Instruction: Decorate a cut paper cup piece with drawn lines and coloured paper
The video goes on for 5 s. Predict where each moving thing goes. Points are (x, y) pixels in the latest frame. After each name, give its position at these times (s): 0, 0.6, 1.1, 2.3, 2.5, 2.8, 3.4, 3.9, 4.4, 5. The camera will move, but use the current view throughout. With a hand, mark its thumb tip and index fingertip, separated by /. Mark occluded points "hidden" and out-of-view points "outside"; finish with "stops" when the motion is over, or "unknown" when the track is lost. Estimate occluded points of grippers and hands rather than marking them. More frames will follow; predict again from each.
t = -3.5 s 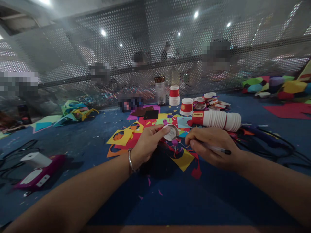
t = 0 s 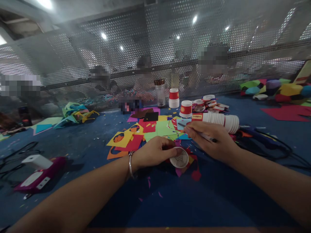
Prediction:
round white paper cup base: (179, 157) (177, 147) (177, 147) (177, 148) (177, 148) (177, 147) (180, 143) (181, 142) (181, 143) (181, 146)
pen with black cap: (200, 133) (196, 132) (194, 133) (193, 139) (194, 139) (194, 139) (196, 135) (197, 135) (197, 133) (196, 128)
left hand: (182, 151)/(177, 160) (182, 141)/(178, 149) (182, 141)/(178, 148) (180, 142)/(176, 150) (180, 142)/(175, 149) (181, 142)/(175, 147) (181, 137)/(178, 143) (183, 138)/(181, 144) (184, 140)/(182, 145) (184, 143)/(184, 150)
right hand: (186, 131)/(188, 139) (185, 131)/(184, 137) (182, 132)/(184, 141) (178, 137)/(182, 147) (178, 137)/(183, 147) (178, 137)/(183, 147) (181, 132)/(188, 143) (182, 131)/(186, 142) (183, 130)/(188, 140) (186, 127)/(185, 132)

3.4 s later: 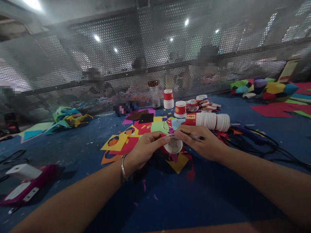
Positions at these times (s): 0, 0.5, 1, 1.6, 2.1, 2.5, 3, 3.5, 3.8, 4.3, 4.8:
round white paper cup base: (173, 144) (174, 143) (175, 144) (174, 146) (174, 146) (174, 146) (174, 146) (174, 146) (174, 146) (174, 146) (169, 140)
pen with black cap: (189, 135) (190, 135) (190, 133) (189, 128) (190, 130) (190, 130) (190, 129) (189, 129) (189, 129) (189, 129) (193, 128)
left hand: (174, 138)/(172, 144) (176, 139)/(174, 145) (177, 141)/(176, 146) (178, 144)/(178, 150) (177, 144)/(177, 149) (177, 143)/(177, 149) (177, 143)/(177, 150) (177, 143)/(176, 151) (177, 142)/(175, 150) (177, 142)/(176, 150) (170, 135)/(171, 142)
right hand: (174, 133)/(182, 143) (175, 132)/(180, 142) (176, 131)/(182, 141) (179, 128)/(178, 133) (179, 129)/(177, 135) (179, 128)/(180, 136) (180, 128)/(180, 136) (180, 128)/(179, 136) (180, 128)/(179, 135) (179, 129)/(177, 134) (181, 125)/(183, 135)

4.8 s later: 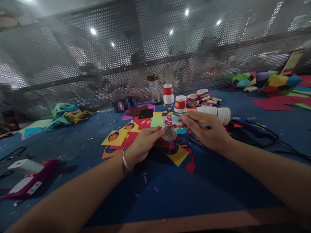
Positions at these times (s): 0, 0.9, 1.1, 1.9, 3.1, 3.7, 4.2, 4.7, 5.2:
pen with black cap: (194, 121) (197, 134) stops
left hand: (171, 128)/(171, 135) (164, 126)/(169, 131) (167, 127)/(169, 132) stops
right hand: (182, 118)/(183, 128) (183, 129)/(181, 141) (182, 129)/(180, 142) (182, 129)/(181, 142) (183, 129)/(182, 142) stops

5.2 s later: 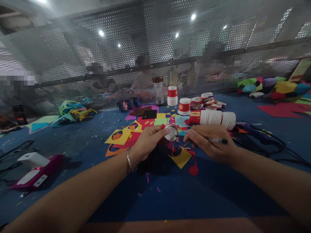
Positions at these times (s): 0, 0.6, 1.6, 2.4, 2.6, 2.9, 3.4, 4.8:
pen with black cap: (203, 138) (204, 133) (201, 125) (199, 126) (199, 126) (200, 127) (202, 130) (194, 127)
left hand: (173, 129)/(174, 133) (170, 127)/(172, 134) (174, 130)/(176, 136) (169, 127)/(173, 131) (171, 128)/(173, 130) (177, 137)/(175, 129) (177, 139)/(172, 130) (177, 132)/(175, 130)
right hand: (188, 133)/(188, 145) (190, 128)/(190, 140) (190, 123)/(190, 131) (188, 124)/(186, 130) (188, 125)/(186, 130) (190, 124)/(185, 128) (189, 127)/(184, 131) (180, 130)/(181, 130)

